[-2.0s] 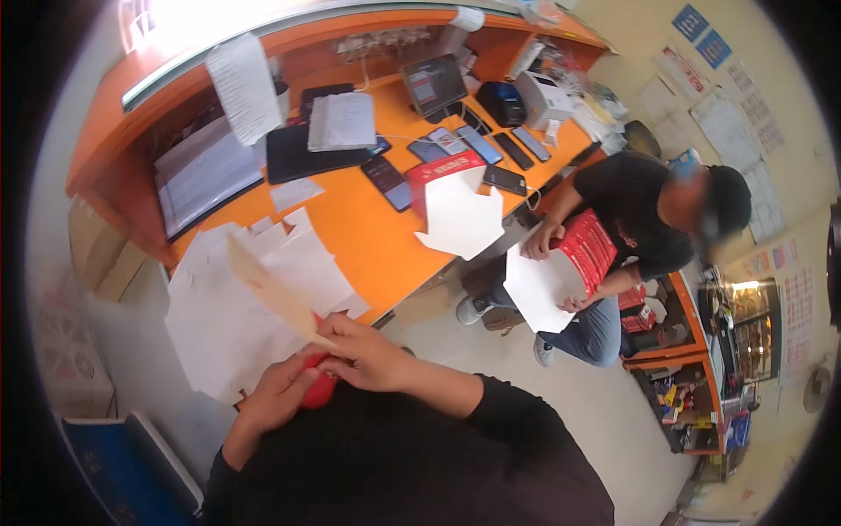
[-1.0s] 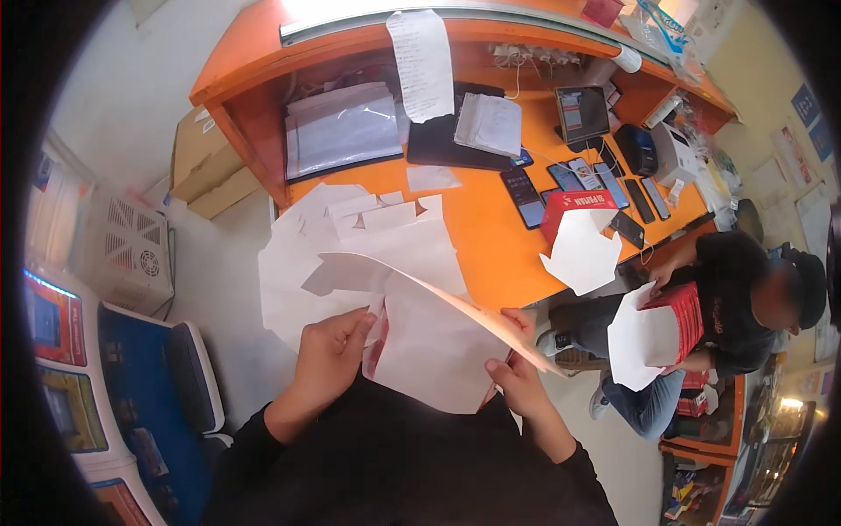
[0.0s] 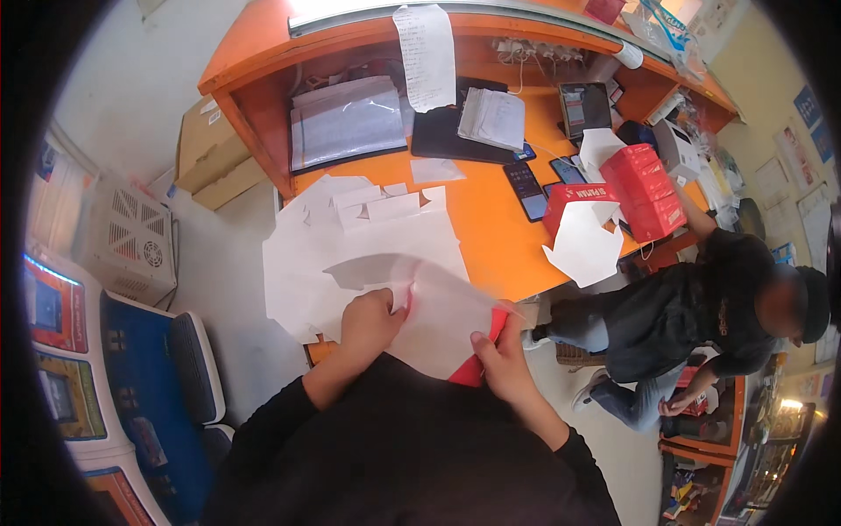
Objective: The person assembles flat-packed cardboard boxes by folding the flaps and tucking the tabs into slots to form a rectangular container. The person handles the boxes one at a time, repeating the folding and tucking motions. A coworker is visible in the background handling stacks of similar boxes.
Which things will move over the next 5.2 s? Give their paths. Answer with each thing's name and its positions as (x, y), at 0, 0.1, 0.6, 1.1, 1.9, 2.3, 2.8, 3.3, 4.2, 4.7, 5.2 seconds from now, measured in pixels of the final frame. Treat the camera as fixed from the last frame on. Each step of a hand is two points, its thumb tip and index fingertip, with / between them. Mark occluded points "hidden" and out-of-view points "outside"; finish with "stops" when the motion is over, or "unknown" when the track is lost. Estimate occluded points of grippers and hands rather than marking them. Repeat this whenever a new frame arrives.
red and white cardboard food box: (440, 322) (442, 323) (447, 315) (464, 284) (439, 345) (438, 340) (427, 263) (429, 287) (418, 254) (435, 287) (455, 274)
left hand: (402, 308)/(386, 315) (401, 305)/(386, 312) (392, 304)/(399, 273) (365, 301)/(382, 254) (362, 332)/(364, 325) (384, 316)/(370, 330) (381, 278)/(382, 274) (390, 288)/(399, 266) (421, 327)/(356, 251) (397, 380)/(354, 271) (405, 369)/(355, 248)
right hand: (473, 334)/(495, 302) (473, 335)/(495, 302) (505, 332)/(505, 297) (521, 316)/(510, 291) (496, 354)/(498, 311) (489, 359)/(497, 308) (515, 292)/(528, 264) (416, 326)/(410, 307) (390, 325)/(388, 281) (471, 369)/(492, 295) (493, 394)/(540, 280)

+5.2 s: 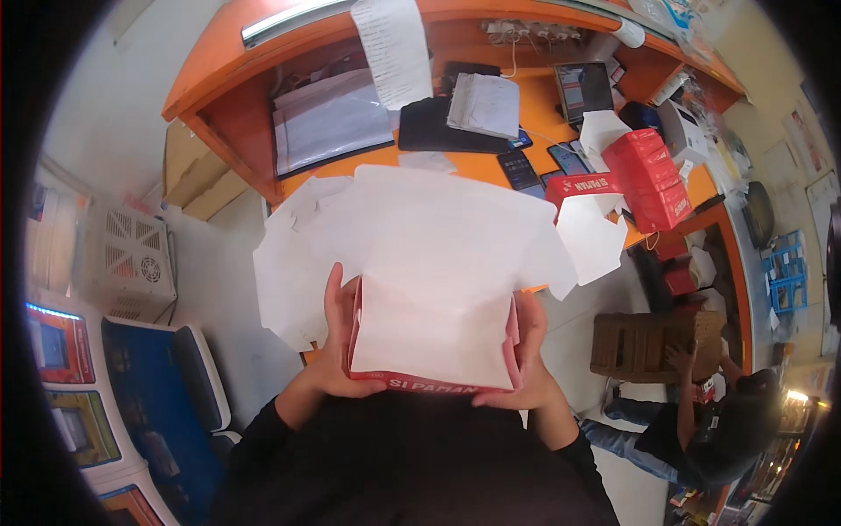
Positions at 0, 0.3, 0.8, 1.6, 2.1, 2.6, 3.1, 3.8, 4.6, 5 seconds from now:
red and white cardboard food box: (436, 289) (479, 278) (496, 271) (522, 213) (470, 227) (522, 251) (541, 303) (591, 269) (591, 298) (554, 323)
left hand: (388, 388)/(333, 265) (426, 378)/(375, 260) (470, 330)/(448, 262) (432, 325)/(429, 285) (483, 310)/(428, 210) (493, 341)/(518, 322) (513, 377)/(518, 305) (534, 333)/(510, 242) (488, 298)/(477, 303) (507, 334)/(519, 314)
right hand: (478, 411)/(531, 290) (548, 362)/(568, 270) (532, 279)/(540, 263) (495, 266)/(507, 247) (494, 293)/(488, 270) (551, 275)/(550, 257) (559, 305)/(575, 286) (539, 307)/(538, 273) (521, 321)/(524, 286) (499, 344)/(506, 300)

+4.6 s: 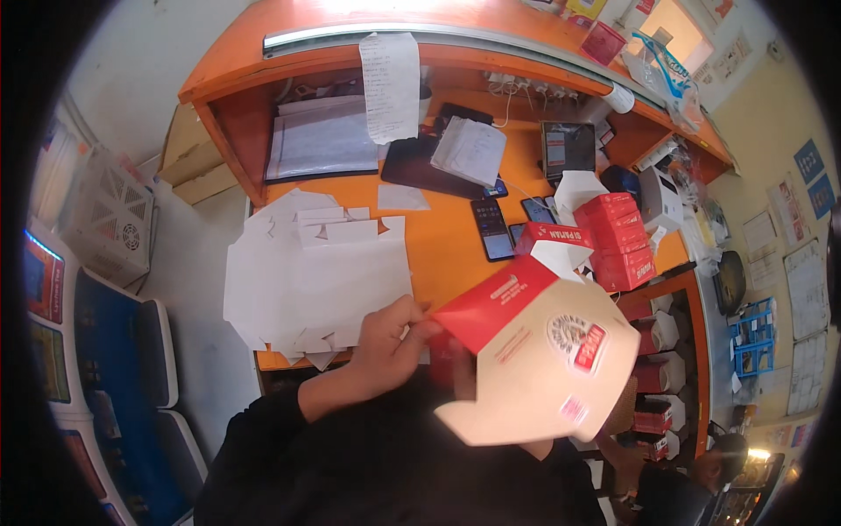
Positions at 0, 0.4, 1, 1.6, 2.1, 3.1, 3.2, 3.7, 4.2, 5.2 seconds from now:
red and white cardboard food box: (532, 345) (499, 378) (520, 363) (468, 269) (469, 248) (328, 228) stops
red and white cardboard food box: (322, 283) (322, 283) (322, 283) (322, 283) (322, 283) (331, 274) (327, 268) (320, 239) (335, 271) (289, 249)
left hand: (433, 328)/(423, 331) (445, 363)/(459, 347) (454, 401)/(461, 330) (445, 315)/(403, 253) (426, 332)/(409, 273) (328, 312)/(328, 310) (313, 294)/(318, 298) (300, 276)/(310, 282) (312, 289)/(319, 294) (294, 286)/(319, 282)
right hand: (458, 353)/(466, 321) (436, 372)/(450, 333) (450, 349)/(444, 339) (510, 344)/(521, 312) (522, 353)/(530, 327) (374, 297)/(379, 290) (362, 285)/(367, 280) (319, 288)/(312, 287) (336, 302)/(329, 294) (321, 356)/(313, 321)

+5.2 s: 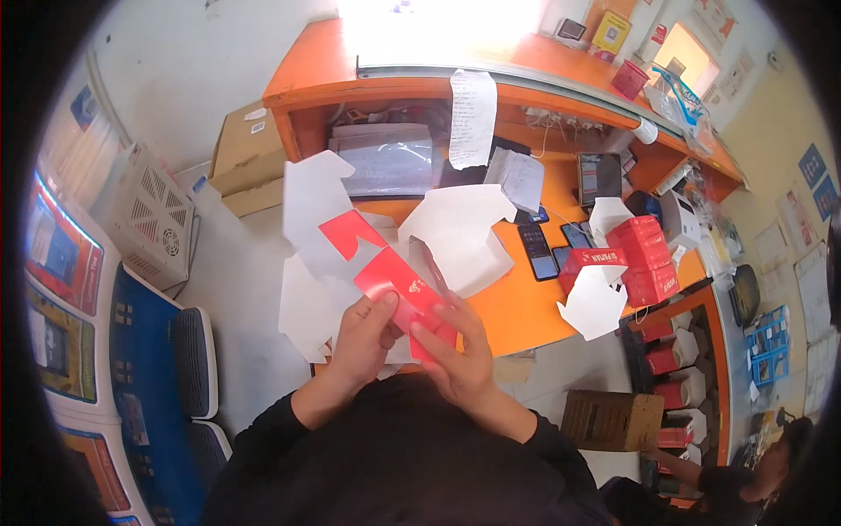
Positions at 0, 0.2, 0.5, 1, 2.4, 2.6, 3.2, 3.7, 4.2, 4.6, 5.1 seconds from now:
red and white cardboard food box: (368, 263) (367, 264) (413, 266) (392, 311) (437, 315) (442, 318) (424, 332) (415, 330) (414, 326) (408, 325) (408, 309)
left hand: (388, 295)/(409, 292) (405, 309)/(428, 309) (404, 334)/(411, 322) (408, 368)/(417, 354) (418, 367)/(431, 364) (420, 368)/(432, 368) (427, 376)/(438, 372) (428, 372)/(441, 359) (435, 370)/(447, 353) (430, 377)/(444, 357) (431, 347)/(432, 340)
right hand: (416, 359)/(417, 324) (419, 331)/(429, 293) (446, 326)/(457, 291) (437, 348)/(433, 344) (470, 330)/(476, 316) (476, 332)/(480, 324) (447, 370)/(441, 364) (445, 351)/(442, 330) (449, 350)/(446, 323) (451, 350)/(439, 332) (443, 340)/(455, 312)

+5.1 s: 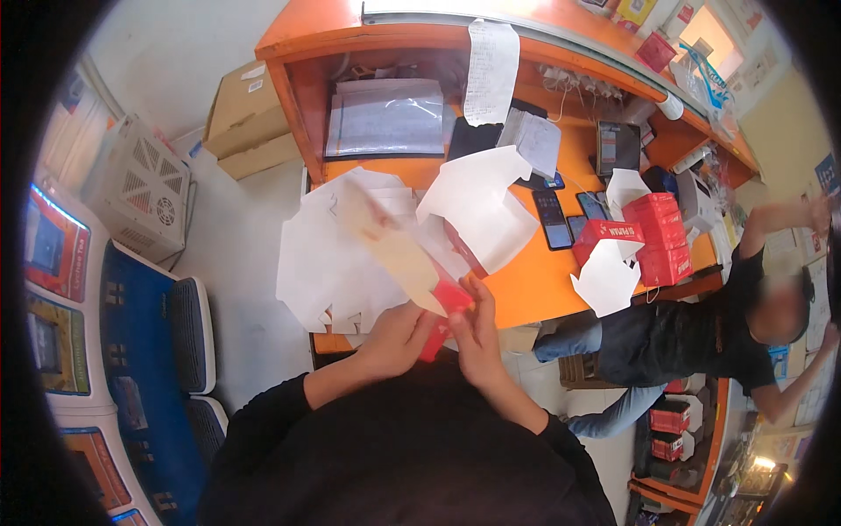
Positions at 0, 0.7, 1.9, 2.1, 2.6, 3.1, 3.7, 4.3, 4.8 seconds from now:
red and white cardboard food box: (414, 276) (430, 310) (460, 293) (449, 275) (472, 260) (532, 269) (506, 278) (503, 284) (600, 267)
red and white cardboard food box: (606, 267) (606, 267) (606, 267) (606, 267) (606, 267) (606, 267) (598, 266) (675, 301) hidden
left hand: (439, 319)/(439, 310) (357, 279)/(355, 268) (389, 379)/(386, 258) (397, 374)/(380, 247) (429, 351)/(375, 232) (466, 369)/(437, 245) (490, 337)/(456, 280) (490, 342)/(449, 286) (461, 272)/(455, 237)
right hand: (451, 312)/(465, 281) (472, 329)/(497, 286) (512, 305)/(493, 296) (521, 306)/(500, 290) (505, 356)/(532, 275) (543, 366)/(566, 275) (600, 297)/(601, 286) (554, 311)/(560, 286) (565, 311)/(564, 303)

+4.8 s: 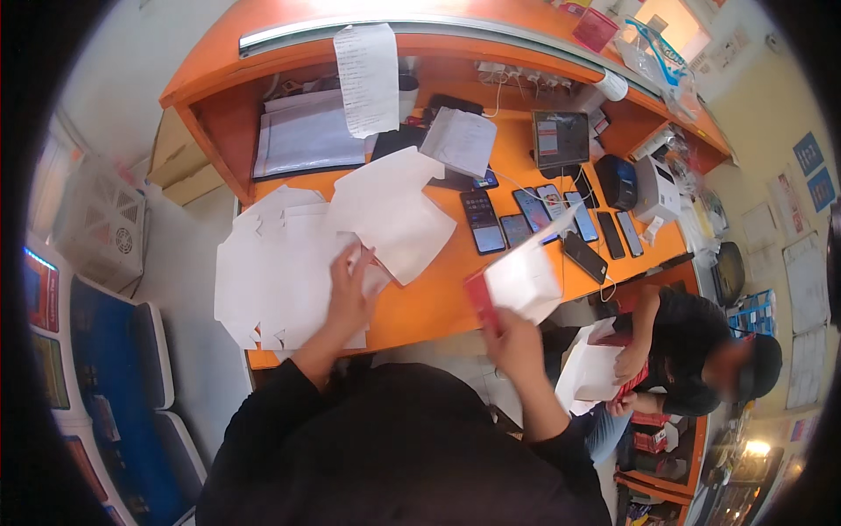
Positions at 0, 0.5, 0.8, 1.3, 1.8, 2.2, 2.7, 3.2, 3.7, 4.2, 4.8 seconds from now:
red and white cardboard food box: (394, 217) (404, 225) (402, 242) (426, 318) (440, 335) (454, 355) (450, 339) (486, 318) (491, 308) (482, 275) (472, 253)
red and white cardboard food box: (523, 276) (579, 257) (579, 257) (579, 257) (579, 257) (579, 257) (579, 257) (579, 257) (579, 257) (579, 257) hidden
left hand: (379, 285)/(368, 251) (377, 259)/(379, 256) (390, 270)/(389, 268) (408, 337)/(425, 333) (409, 337)/(410, 301) (414, 367)/(413, 326) (430, 387)/(383, 307) (433, 401)/(391, 313) (458, 384)/(413, 297) (464, 342)/(438, 284) (398, 349)/(386, 318)
right hand: (490, 324)/(489, 315) (471, 291)/(481, 263) (428, 298)/(435, 293) (425, 358)/(428, 349) (432, 368)/(425, 357) (430, 381)/(425, 369) (492, 328)/(495, 309) (520, 405)/(526, 317) (515, 372)/(533, 305) (518, 327)/(543, 291) (481, 343)/(478, 329)

